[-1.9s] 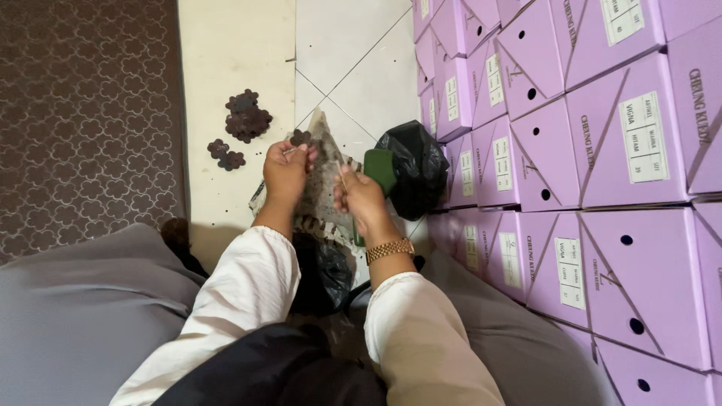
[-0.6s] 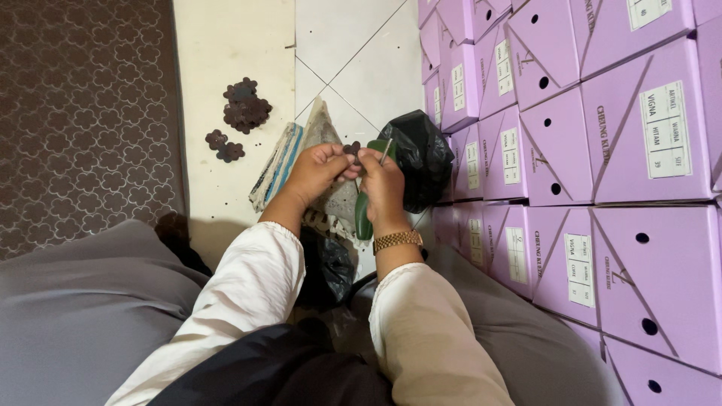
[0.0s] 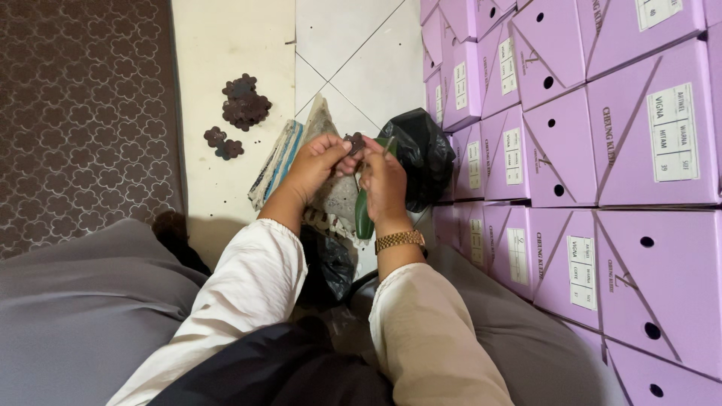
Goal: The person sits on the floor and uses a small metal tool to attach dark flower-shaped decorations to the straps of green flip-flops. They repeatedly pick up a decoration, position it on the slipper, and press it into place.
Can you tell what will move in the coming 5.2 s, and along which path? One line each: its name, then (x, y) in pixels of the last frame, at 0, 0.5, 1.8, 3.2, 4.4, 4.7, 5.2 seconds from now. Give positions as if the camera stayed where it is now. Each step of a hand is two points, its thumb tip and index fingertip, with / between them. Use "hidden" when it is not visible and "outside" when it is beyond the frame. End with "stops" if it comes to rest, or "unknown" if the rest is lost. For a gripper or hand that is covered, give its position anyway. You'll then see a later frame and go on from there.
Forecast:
dark flower-shaped decoration: (354, 143) (353, 147) (362, 144) (364, 145) (358, 138) (374, 134) (371, 137)
left hand: (346, 145)/(346, 151) (349, 146)/(347, 149) (354, 147)/(358, 146) (357, 143)/(359, 148) (350, 138)/(356, 142) (360, 149)/(369, 137) (364, 146)/(364, 141)
right hand: (368, 151)/(361, 138) (359, 154)/(350, 156) (366, 152)/(363, 154) (370, 154)/(366, 157) (368, 147)/(363, 141) (384, 143)/(376, 145) (379, 147)/(373, 135)

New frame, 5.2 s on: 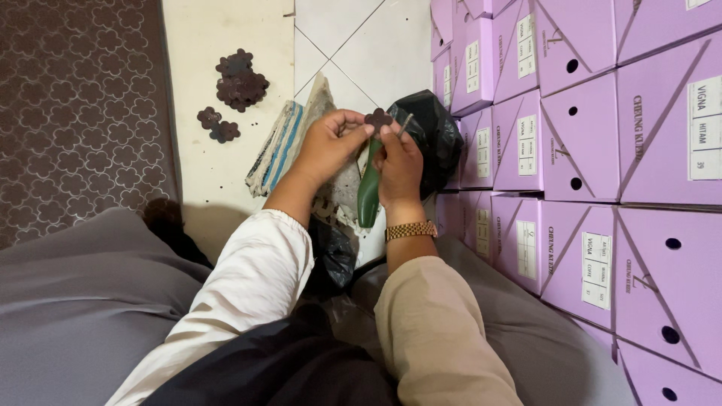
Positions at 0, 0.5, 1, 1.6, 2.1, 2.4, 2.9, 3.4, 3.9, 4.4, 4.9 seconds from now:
dark flower-shaped decoration: (378, 118) (370, 123) (370, 124) (370, 128) (373, 125) (370, 126) (368, 127) (363, 129) (364, 130) (367, 134) (362, 131)
small metal punch tool: (404, 125) (398, 129) (397, 129) (398, 131) (399, 130) (397, 134) (393, 136) (389, 137) (390, 138) (391, 135) (386, 136)
left hand: (370, 129)/(369, 122) (363, 131)/(369, 127) (361, 127)/(363, 123) (360, 135)/(368, 131) (362, 134)/(371, 130) (367, 138)/(368, 131) (363, 137)/(367, 139) (358, 138)/(365, 131) stops
right hand: (386, 129)/(380, 117) (380, 129)/(377, 130) (380, 130)/(379, 130) (380, 132)/(380, 133) (382, 130)/(380, 130) (380, 131)/(379, 132) (377, 134)/(375, 135) (372, 137)/(369, 138) (372, 137)/(369, 140) (377, 134)/(368, 135) (370, 138)/(366, 142)

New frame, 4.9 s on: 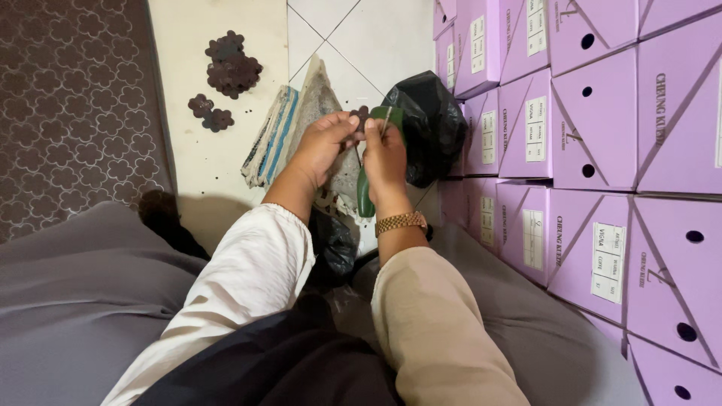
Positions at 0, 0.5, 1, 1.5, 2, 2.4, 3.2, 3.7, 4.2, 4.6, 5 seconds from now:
dark flower-shaped decoration: (361, 116) (345, 104) (347, 111) (337, 132) (318, 142) (320, 142) (324, 132) hidden hidden hidden hidden
small metal punch tool: (386, 121) (355, 125) (357, 130) (349, 144) (334, 148) (330, 143) hidden hidden hidden hidden hidden
green plastic shoe last: (365, 168) (365, 168) (365, 168) (365, 168) (365, 168) (365, 168) (365, 168) (385, 150) (384, 143) (351, 105) (330, 110)
left hand: (354, 117)/(360, 119) (336, 105)/(343, 107) (340, 113)/(344, 107) (339, 137)/(338, 131) (314, 147)/(311, 135) (312, 147)/(311, 139) (319, 139)/(322, 129) (322, 135)/(316, 129) (323, 139)/(324, 132) stops
right hand: (370, 123)/(365, 128) (352, 132)/(358, 119) (352, 133)/(357, 123) (352, 150)/(350, 142) (331, 152)/(333, 146) (337, 147)/(335, 140) (324, 139)/(349, 112) (363, 161)/(389, 165) (364, 158)/(388, 155) (329, 161)/(380, 116) (326, 166)/(371, 112)

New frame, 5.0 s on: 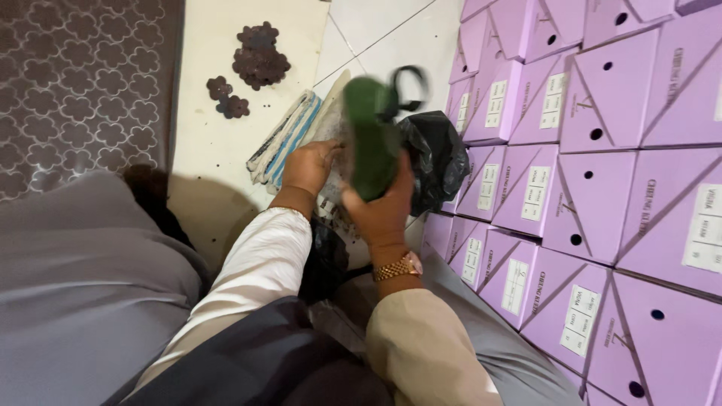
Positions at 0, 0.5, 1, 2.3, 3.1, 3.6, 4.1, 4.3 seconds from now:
dark flower-shaped decoration: hidden hidden hidden (334, 153) (371, 149) (388, 151) (381, 147) (368, 118)
small metal punch tool: hidden hidden hidden (348, 165) (373, 167) (396, 165) (391, 162) (378, 167)
green plastic shoe last: (371, 141) (384, 141) (383, 164) (385, 186) stops
left hand: (334, 152)/(340, 144) (336, 151)/(339, 147) (335, 150)/(339, 144) (330, 160)/(334, 142) (368, 149)/(369, 141) (390, 156)/(394, 147) (383, 149)/(386, 141) (368, 128)/(363, 116)
right hand: (346, 187)/(400, 148) (354, 180)/(403, 147) (350, 192)/(398, 166) (345, 165)/(346, 158) (372, 178)/(376, 178) (403, 170)/(389, 179) (400, 168)/(383, 178) (387, 171)/(373, 184)

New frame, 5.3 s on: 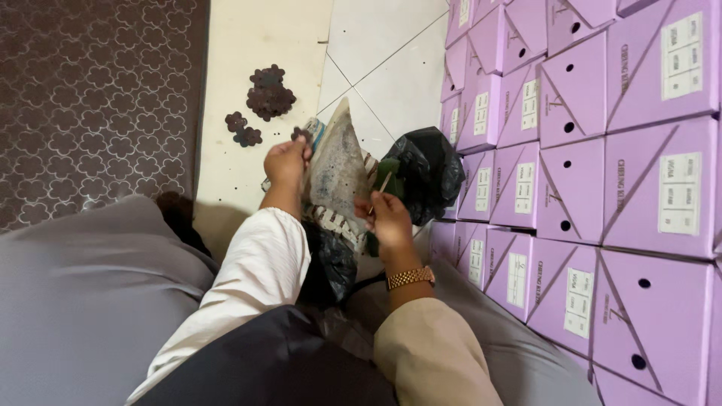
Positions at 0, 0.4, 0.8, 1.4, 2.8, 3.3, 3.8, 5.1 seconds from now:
dark flower-shaped decoration: (301, 135) (274, 137) (248, 138) stops
dark flower-shaped decoration: hidden hidden hidden hidden hidden (316, 215) (317, 196) (333, 170)
small metal punch tool: (382, 188) (371, 202) (360, 216) (348, 218) (331, 215) (332, 216) hidden (357, 178)
left hand: (304, 131)/(300, 137) (268, 109)/(259, 119) (297, 172)/(288, 169) (290, 182)/(283, 186) (306, 268)/(302, 266) (306, 212)/(308, 211) (311, 189)/(313, 187) (331, 170)/(336, 167)
right hand: (375, 193)/(370, 195) (364, 199)/(360, 201) (353, 211)/(360, 211) (342, 230)/(346, 227) (336, 228)/(343, 221) (338, 216)/(344, 216) (322, 265)/(338, 251) (367, 164)/(357, 165)

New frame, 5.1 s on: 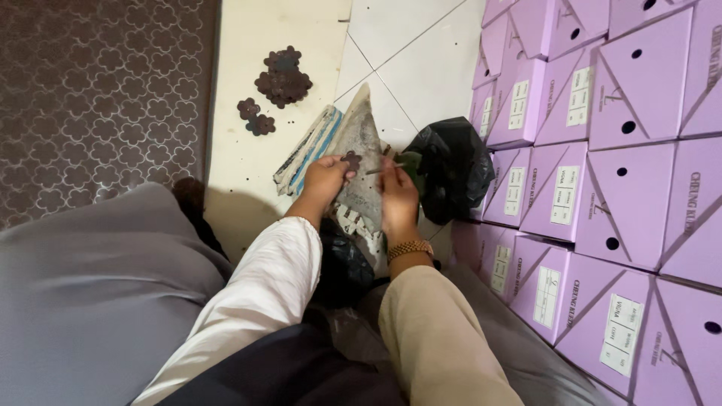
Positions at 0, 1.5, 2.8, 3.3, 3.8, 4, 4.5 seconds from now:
small metal punch tool: (376, 170) (367, 174) (367, 170) (363, 164) (355, 169) stops
left hand: (349, 161)/(354, 158) (344, 160)/(342, 158) (338, 157)/(335, 160) (339, 183)/(340, 166) (343, 192)/(344, 170) stops
right hand: (387, 156)/(377, 157) (363, 177)/(364, 167) (377, 174)/(372, 168) (367, 173)/(367, 167) (359, 174)/(357, 169) stops

